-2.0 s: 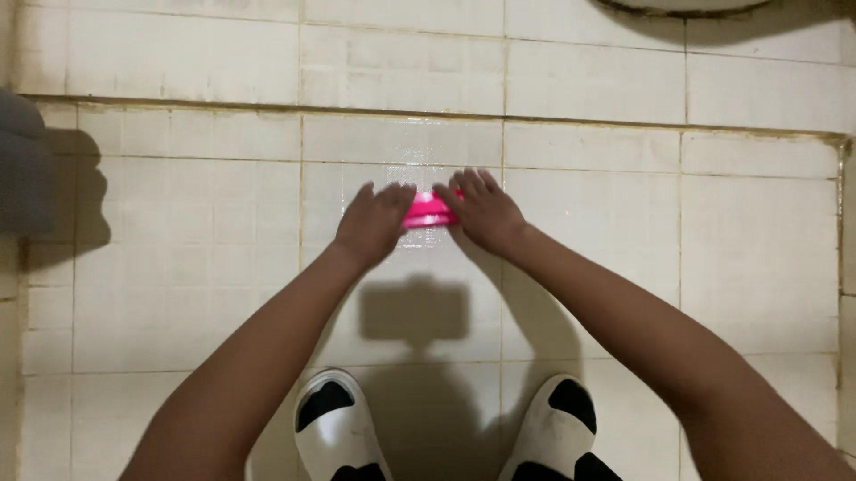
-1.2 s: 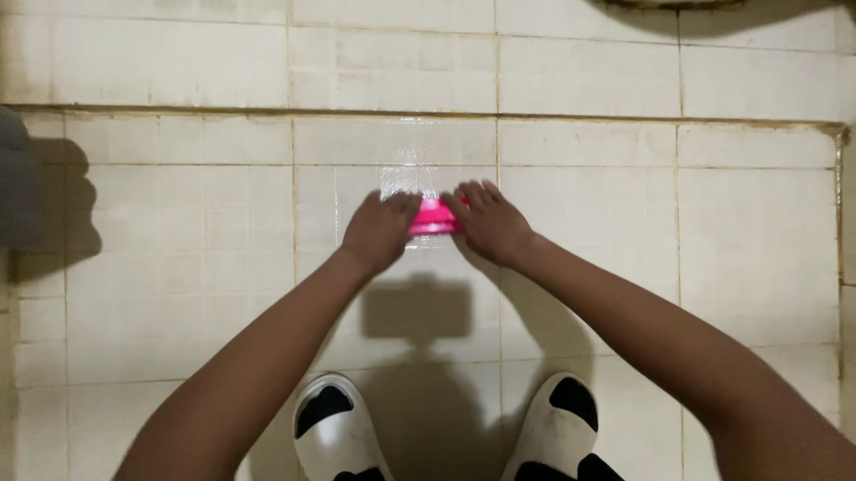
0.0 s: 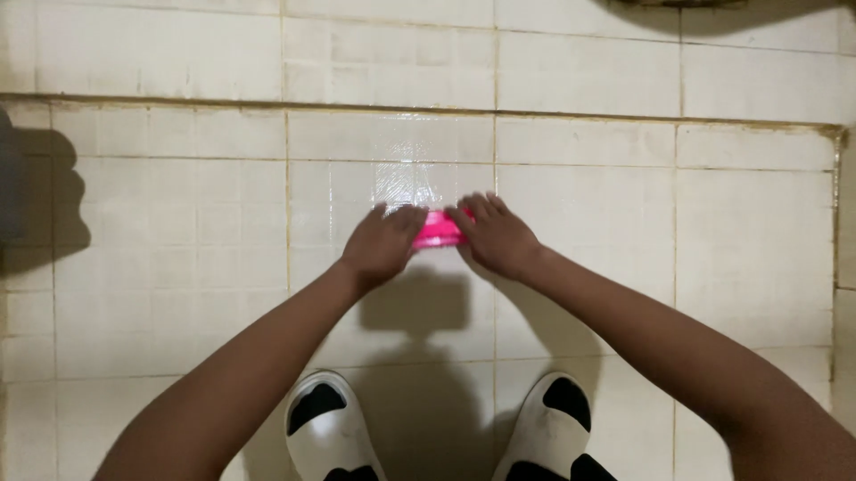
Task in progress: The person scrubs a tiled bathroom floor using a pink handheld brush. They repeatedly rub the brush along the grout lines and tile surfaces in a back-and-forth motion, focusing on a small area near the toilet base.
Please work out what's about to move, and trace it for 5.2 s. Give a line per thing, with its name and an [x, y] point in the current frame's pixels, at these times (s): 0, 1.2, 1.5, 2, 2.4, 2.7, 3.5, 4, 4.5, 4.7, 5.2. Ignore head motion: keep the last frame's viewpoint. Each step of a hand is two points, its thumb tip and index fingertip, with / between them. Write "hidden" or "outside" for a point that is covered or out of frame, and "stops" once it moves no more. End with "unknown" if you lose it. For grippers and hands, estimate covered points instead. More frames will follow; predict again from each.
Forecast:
pink scrub brush: [439, 228] [359, 167] [332, 198] [322, 158] [378, 199] [434, 181] [523, 219] [537, 172] [548, 192] [549, 186] [543, 176]
left hand: [414, 247]/[421, 211] [344, 191]/[338, 144] [319, 225]/[315, 182] [307, 184]/[298, 136] [359, 220]/[360, 175] [407, 197]/[415, 155] [496, 235]/[511, 196] [511, 189]/[524, 144] [524, 210]/[539, 168] [520, 202]/[532, 159] [514, 197]/[527, 152]
right hand: [461, 245]/[451, 208] [388, 182]/[369, 140] [362, 210]/[339, 176] [345, 170]/[328, 127] [412, 207]/[387, 174] [458, 197]/[449, 158] [543, 236]/[539, 199] [558, 190]/[555, 151] [571, 209]/[564, 172] [571, 204]/[567, 165] [577, 194]/[560, 155]

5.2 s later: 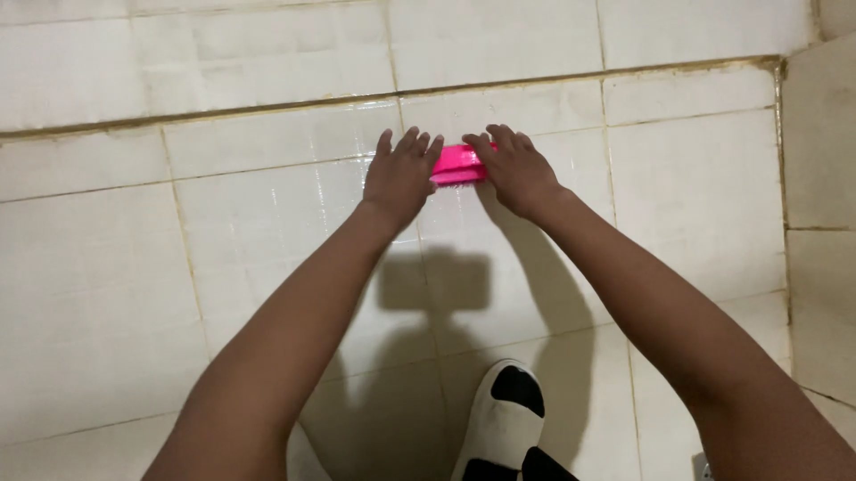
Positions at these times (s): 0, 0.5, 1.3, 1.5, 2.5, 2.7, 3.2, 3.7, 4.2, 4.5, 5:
pink scrub brush: [459, 163] [366, 193] [271, 179] [281, 223] [351, 199] [380, 155] [420, 189] [405, 222] [379, 225] [365, 190] [336, 221]
left hand: [432, 189]/[437, 139] [351, 220]/[347, 174] [262, 214]/[246, 165] [272, 250]/[253, 208] [338, 226]/[332, 178] [360, 178]/[357, 128] [398, 212]/[404, 163] [384, 248]/[391, 203] [359, 250]/[361, 205] [344, 220]/[339, 171] [321, 248]/[315, 207]
right hand: [498, 177]/[471, 138] [411, 203]/[374, 170] [304, 188]/[272, 154] [311, 226]/[279, 194] [381, 209]/[352, 170] [406, 168]/[381, 120] [449, 202]/[426, 158] [439, 236]/[411, 195] [410, 245]/[385, 201] [395, 202]/[371, 162] [368, 229]/[340, 194]

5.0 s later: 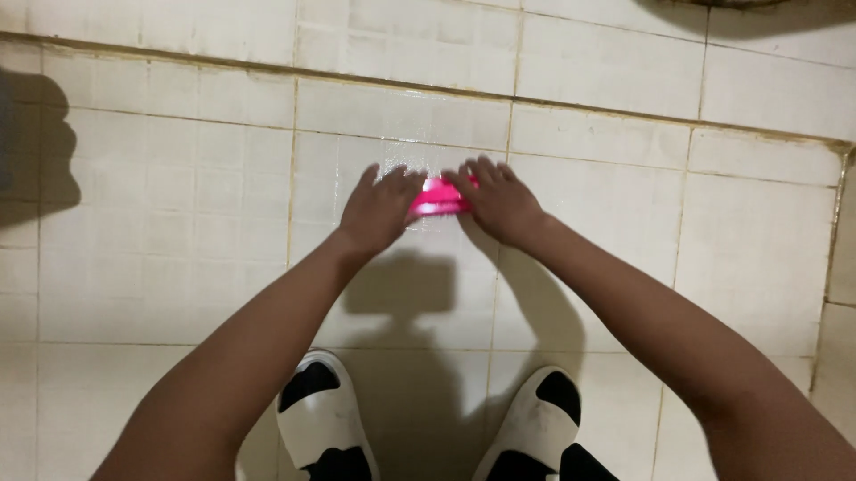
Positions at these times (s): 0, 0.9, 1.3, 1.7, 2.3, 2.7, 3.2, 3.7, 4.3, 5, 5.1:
pink scrub brush: [439, 196] [447, 206] [455, 173] [466, 213] [470, 233] [493, 179] [521, 197] [527, 236] [523, 187] [535, 176] [537, 201]
left hand: [418, 218]/[423, 179] [420, 228]/[429, 189] [431, 194]/[437, 152] [443, 229]/[450, 193] [447, 251]/[457, 214] [467, 195]/[477, 150] [494, 214]/[509, 174] [497, 254]/[515, 219] [493, 206]/[509, 166] [504, 195]/[520, 152] [508, 213]/[524, 176]
right hand: [465, 211]/[449, 173] [475, 220]/[459, 184] [483, 190]/[465, 153] [488, 229]/[473, 193] [497, 249]/[484, 215] [516, 198]/[509, 158] [544, 215]/[536, 177] [553, 252]/[541, 220] [545, 211]/[532, 170] [563, 202]/[548, 155] [560, 228]/[549, 183]

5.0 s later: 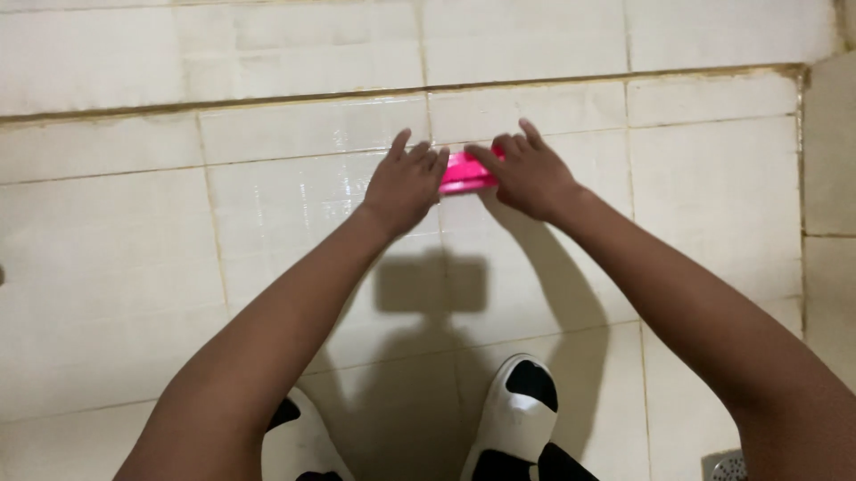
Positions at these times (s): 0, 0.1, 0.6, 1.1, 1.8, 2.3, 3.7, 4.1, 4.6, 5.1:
pink scrub brush: [465, 171] [474, 195] [469, 167] [412, 191] [303, 199] [272, 231] [312, 185] [352, 211] [385, 226] [393, 208]
left hand: [437, 196]/[443, 150] [446, 214]/[454, 173] [443, 191]/[449, 147] [392, 214]/[396, 169] [288, 226]/[279, 180] [259, 257]/[250, 214] [298, 212]/[292, 164] [336, 236]/[336, 191] [366, 249]/[369, 207] [371, 230]/[373, 189]
right hand: [500, 193]/[473, 147] [503, 219]/[482, 175] [492, 189]/[479, 146] [442, 209]/[421, 170] [336, 212]/[302, 176] [307, 239]/[274, 207] [355, 198]/[318, 160] [394, 220]/[357, 189] [417, 237]/[387, 203] [420, 220]/[397, 184]

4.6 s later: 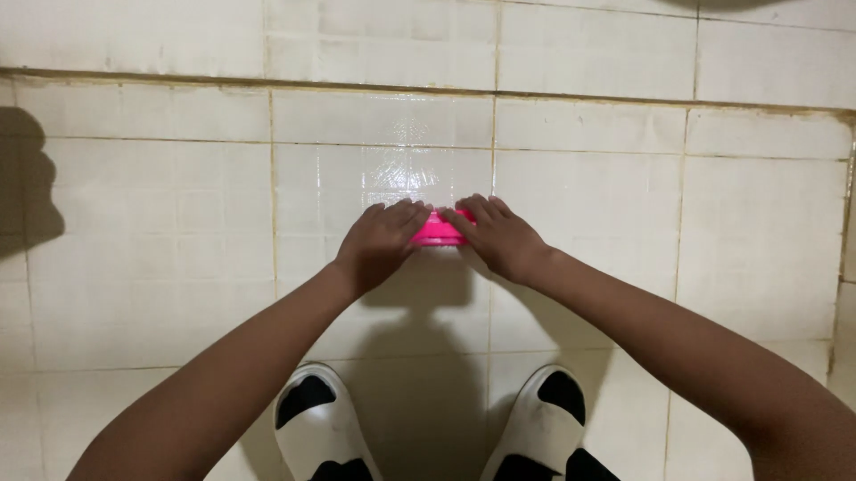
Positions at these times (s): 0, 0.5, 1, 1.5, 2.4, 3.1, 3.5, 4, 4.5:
pink scrub brush: [439, 227] [449, 211] [454, 187] [454, 179] [456, 244] [306, 225] [225, 280] [345, 171] [348, 142]
left hand: [417, 248]/[426, 207] [424, 230]/[432, 189] [430, 206]/[439, 163] [430, 199]/[440, 156] [432, 253]/[441, 224] [303, 256]/[277, 217] [233, 307]/[196, 276] [333, 203]/[316, 157] [333, 180]/[315, 134]
right hand: [468, 242]/[444, 205] [473, 226]/[456, 187] [484, 203]/[468, 163] [485, 198]/[467, 158] [480, 255]/[461, 221] [334, 223]/[298, 195] [257, 269]/[208, 252] [385, 182]/[350, 142] [383, 141]/[353, 97]

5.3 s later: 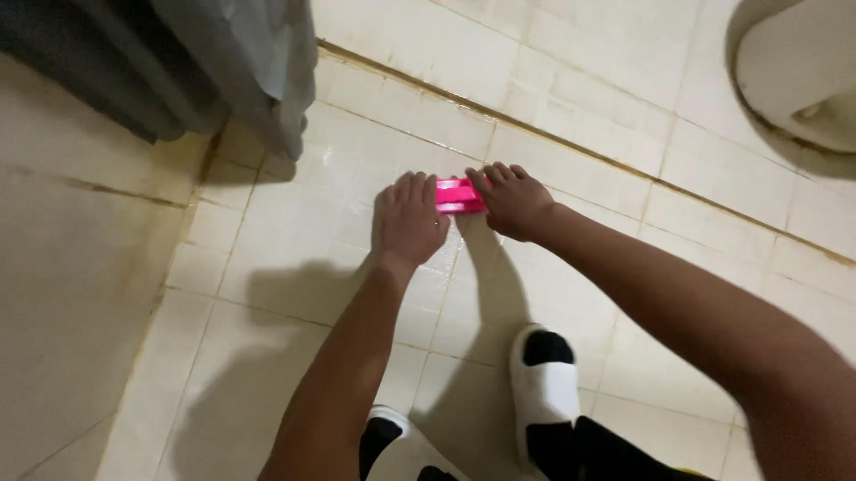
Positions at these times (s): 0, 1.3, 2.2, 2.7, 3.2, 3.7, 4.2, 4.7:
pink scrub brush: [457, 195] [419, 131] [443, 148] [451, 161] [453, 171] [453, 175] [446, 180] [447, 180]
left hand: [441, 213]/[429, 175] [407, 126]/[398, 105] [434, 139]/[433, 148] [442, 154]/[442, 153] [445, 163]/[443, 168] [443, 166]/[447, 167] [435, 165]/[435, 167] [439, 166]/[435, 169]
right hand: [491, 214]/[473, 169] [426, 129]/[416, 125] [452, 142]/[449, 143] [460, 158]/[457, 158] [465, 163]/[461, 161] [463, 169]/[457, 165] [460, 176]/[453, 173] [451, 167]/[452, 164]

